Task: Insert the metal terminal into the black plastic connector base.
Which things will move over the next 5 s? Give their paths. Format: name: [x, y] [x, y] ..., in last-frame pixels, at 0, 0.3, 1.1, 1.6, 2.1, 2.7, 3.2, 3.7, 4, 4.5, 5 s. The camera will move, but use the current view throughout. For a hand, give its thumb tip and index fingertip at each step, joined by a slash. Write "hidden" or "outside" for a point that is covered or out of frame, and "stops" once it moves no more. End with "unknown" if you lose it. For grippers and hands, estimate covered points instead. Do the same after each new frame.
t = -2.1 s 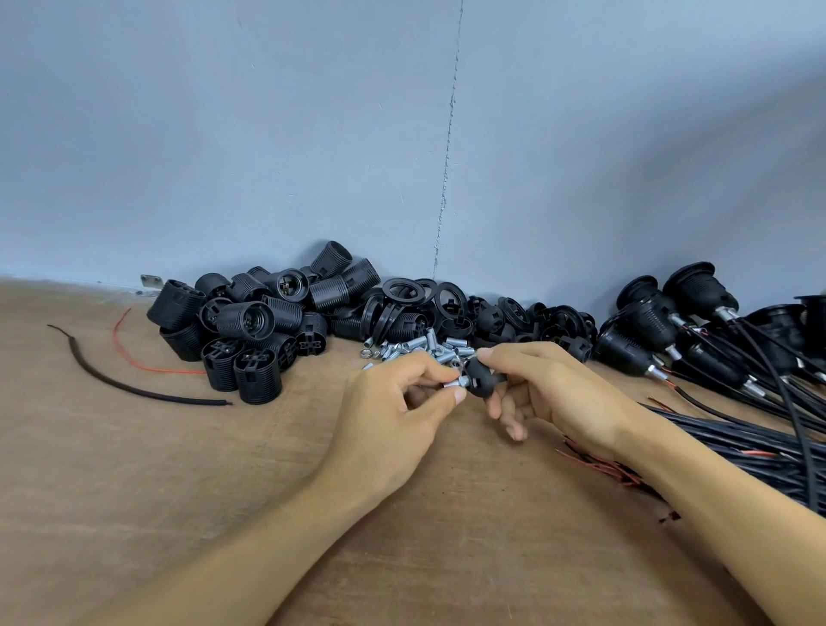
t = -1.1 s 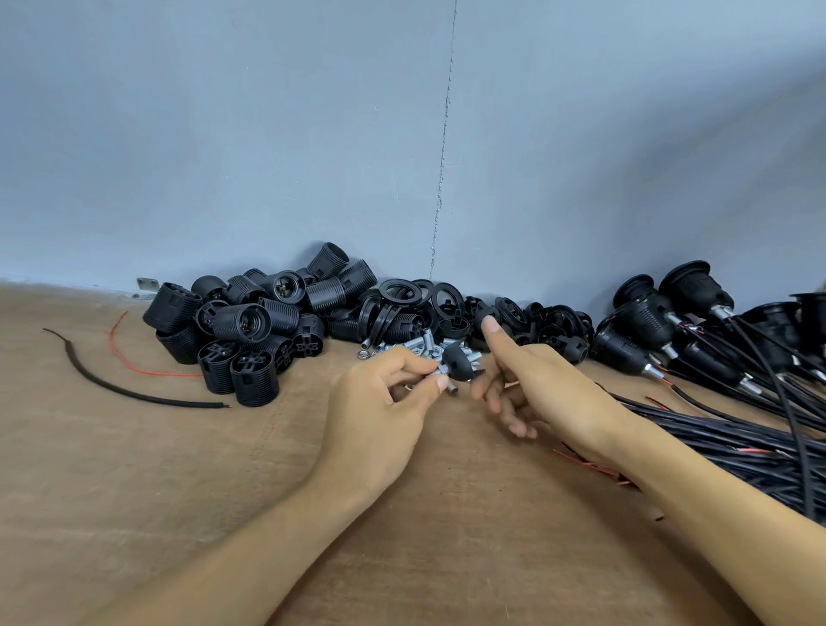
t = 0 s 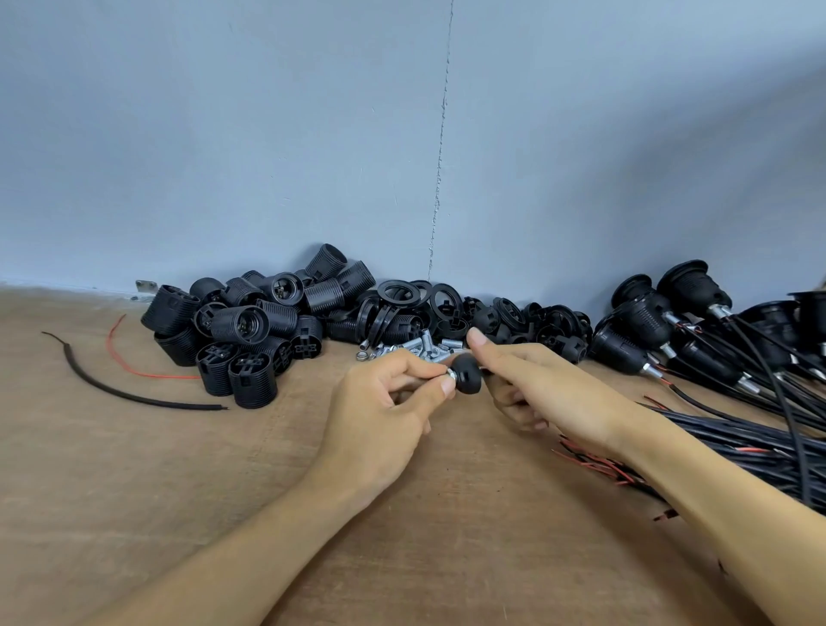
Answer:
black plastic connector cap: [466, 373] [453, 364] [477, 383] [467, 382] [471, 381] [468, 382] [472, 374] [482, 384] [482, 408] [484, 410] [443, 389]
threaded metal terminal: [450, 376] [438, 371] [462, 387] [451, 380] [458, 384] [452, 385] [448, 379] [466, 396] [466, 411] [471, 419] hidden
black two-wire cable: hidden hidden hidden hidden hidden hidden hidden hidden hidden [638, 442] [562, 434]
left hand: [445, 381]/[448, 379] [437, 374]/[440, 374] [452, 389]/[458, 390] [448, 385]/[452, 388] [453, 390]/[458, 391] [451, 391]/[460, 393] [463, 378]/[468, 417] [480, 396]/[443, 437] [479, 413]/[440, 442] [478, 432]/[487, 382] [460, 407]/[445, 374]
right hand: [471, 329]/[465, 394] [474, 333]/[463, 410] [464, 337]/[476, 414] [454, 356]/[454, 393] [461, 336]/[460, 390] [455, 351]/[463, 395] [464, 353]/[462, 384] [481, 348]/[494, 389] [571, 450]/[566, 430] [508, 383]/[512, 379] [537, 443]/[536, 425]

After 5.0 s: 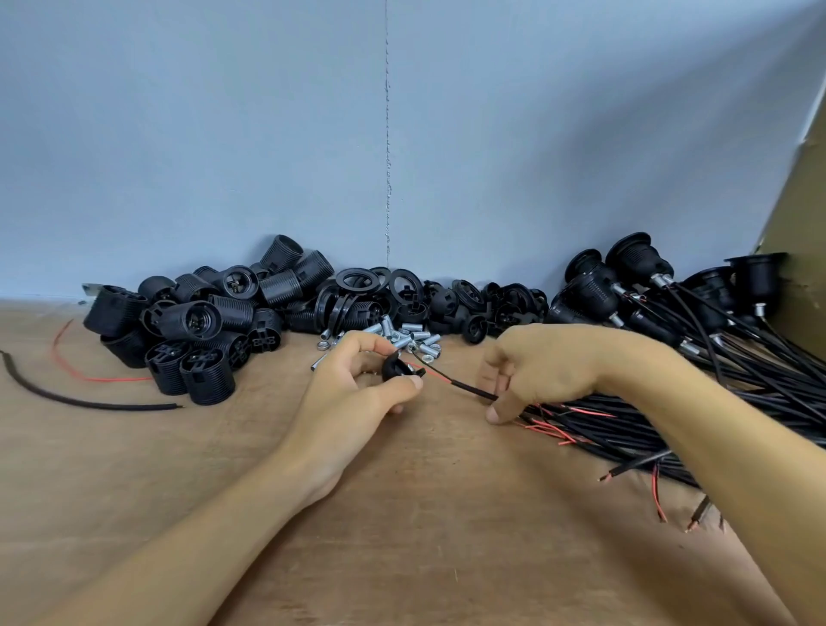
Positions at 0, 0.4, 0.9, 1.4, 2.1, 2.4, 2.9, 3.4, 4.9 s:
black plastic connector cap: [399, 370] [393, 377] [394, 393] [384, 384] [393, 382] [391, 381] [389, 378] [394, 376] [424, 343]
black two-wire cable: [516, 405] [467, 369] [430, 292] [426, 291] [488, 270] [495, 254] [494, 257] [527, 253] [542, 292]
left hand: [416, 387]/[400, 356] [403, 391]/[416, 357] [447, 378]/[447, 386] [434, 363]/[442, 374] [419, 401]/[418, 346] [419, 399]/[415, 343] [422, 394]/[408, 339] [428, 390]/[411, 338] [414, 365]/[411, 357]
right hand: [492, 416]/[493, 399] [415, 326]/[412, 332] [475, 249]/[467, 265] [402, 332]/[402, 359] [465, 276]/[448, 304] [446, 289]/[436, 316] [439, 291]/[429, 319] [425, 291]/[432, 326] [450, 302]/[421, 312]

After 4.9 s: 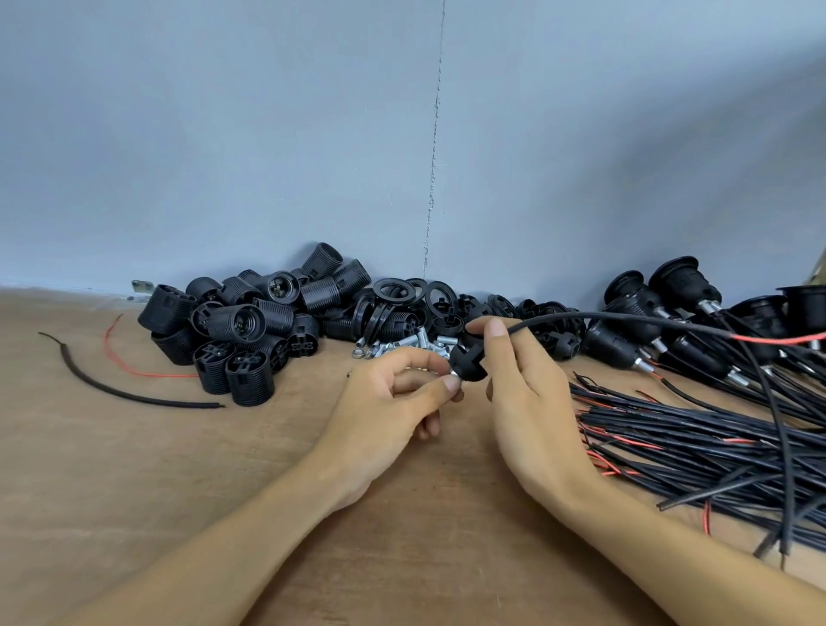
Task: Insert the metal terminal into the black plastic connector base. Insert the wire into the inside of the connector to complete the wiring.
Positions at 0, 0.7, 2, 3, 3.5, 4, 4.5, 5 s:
black plastic connector cap: [467, 359] [440, 388] [456, 387] [455, 402] [459, 410] [449, 396] stops
threaded metal terminal: [453, 376] hidden [478, 399] [477, 404] [474, 405] stops
black two-wire cable: [594, 315] [452, 274] [583, 413] [603, 390] [578, 411] [579, 403] [589, 399] [571, 403]
left hand: [455, 380]/[451, 372] [474, 410]/[479, 372] [472, 413]/[458, 375] [464, 426]/[459, 385] [463, 429]/[469, 390] [465, 416]/[458, 391] [464, 418]/[447, 389] [466, 420]/[452, 387]
right hand: [497, 319]/[466, 328] [438, 344]/[415, 340] [474, 357]/[489, 389] [476, 356]/[505, 397] [449, 363]/[444, 401] [443, 354]/[434, 358] [389, 326]/[410, 313] [398, 296]/[422, 297]

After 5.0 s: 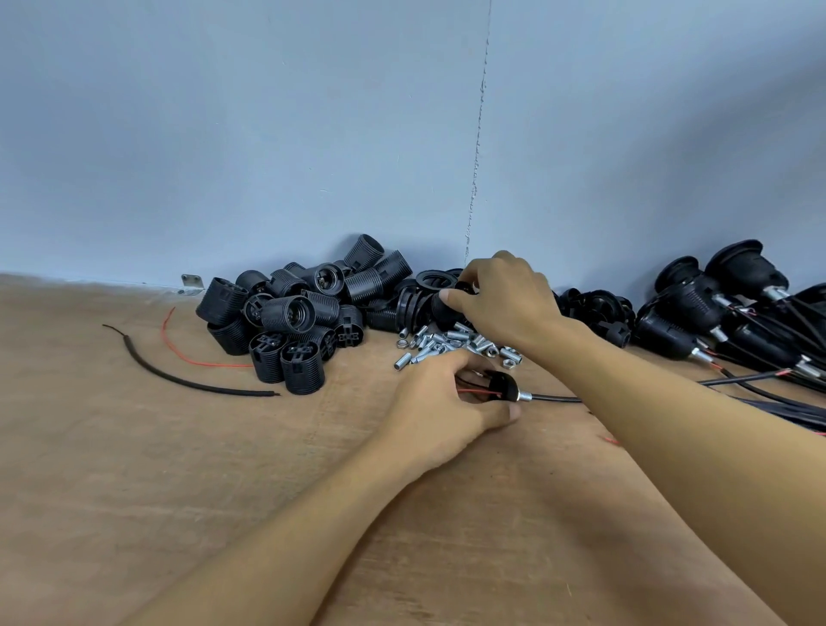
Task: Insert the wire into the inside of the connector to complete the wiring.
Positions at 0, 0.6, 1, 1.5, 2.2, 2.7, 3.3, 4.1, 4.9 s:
black plastic connector cap: [503, 387] [502, 393] [506, 388] [544, 347] [567, 386] [568, 401] [574, 393] [589, 381] [591, 381]
black two-wire cable: [632, 394] [645, 393] [648, 393] [664, 349] [683, 367] [675, 366] [675, 364] stops
black threaded socket body: [449, 307] [482, 314] [451, 336] [453, 355] [488, 382] [490, 386] [492, 388] [497, 392] [498, 393]
left hand: [518, 410]/[502, 376] [480, 347]/[458, 313] [452, 331]/[439, 317] [462, 379]/[468, 327] [480, 411]/[515, 360] [489, 412]/[513, 369] [490, 415]/[521, 369] [498, 416]/[527, 369] [495, 416]/[527, 365]
right hand: [443, 286]/[465, 287] [494, 312]/[491, 306] [478, 399]/[475, 367] [507, 352]/[495, 348] [540, 383]/[537, 390] [532, 408]/[531, 414] [535, 409]/[539, 415] [532, 385]/[535, 393] [536, 385]/[539, 395]

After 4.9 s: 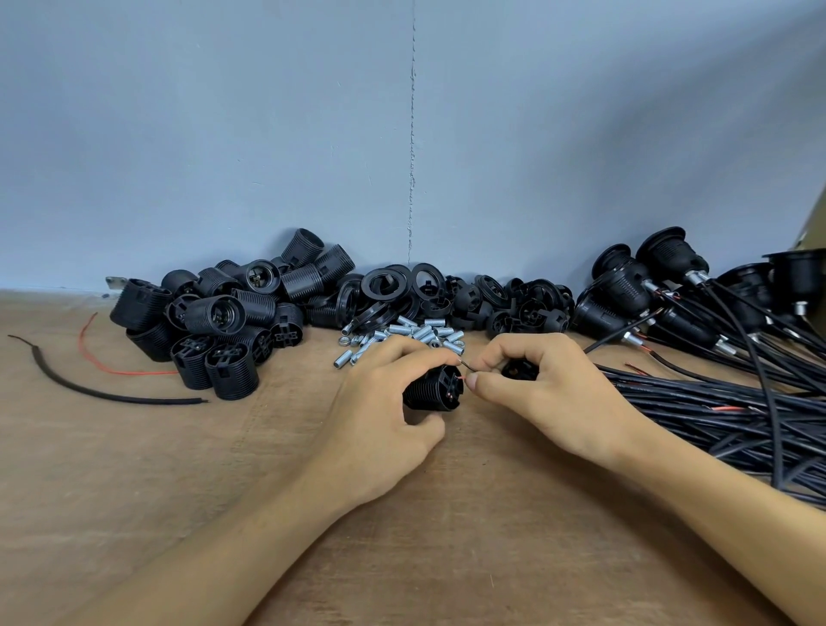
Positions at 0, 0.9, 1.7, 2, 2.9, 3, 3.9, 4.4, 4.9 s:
black plastic connector cap: [519, 370] [520, 370] [518, 374] [516, 377] [512, 383] stops
left hand: [430, 410]/[461, 358] [430, 409]/[460, 357] [438, 414]/[453, 364] [434, 414]/[454, 364] [450, 417]/[457, 360] [453, 418]/[457, 362] [454, 414]/[455, 367] [457, 424]/[463, 374] [457, 423]/[461, 366]

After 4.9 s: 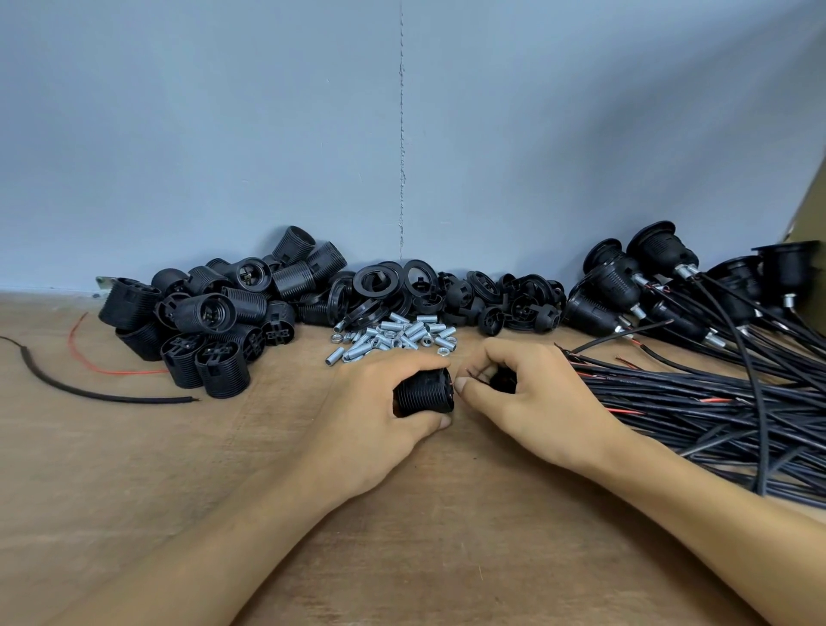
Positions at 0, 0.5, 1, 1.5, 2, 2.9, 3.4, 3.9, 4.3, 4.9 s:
right hand: [456, 379]/[465, 394] [457, 384]/[461, 396] [461, 386]/[465, 397] [456, 385]/[458, 396] [466, 386]/[464, 397] [466, 385]/[479, 397] [462, 385]/[478, 400] [462, 388]/[480, 407] [465, 386]/[477, 401] [459, 389]/[470, 395]

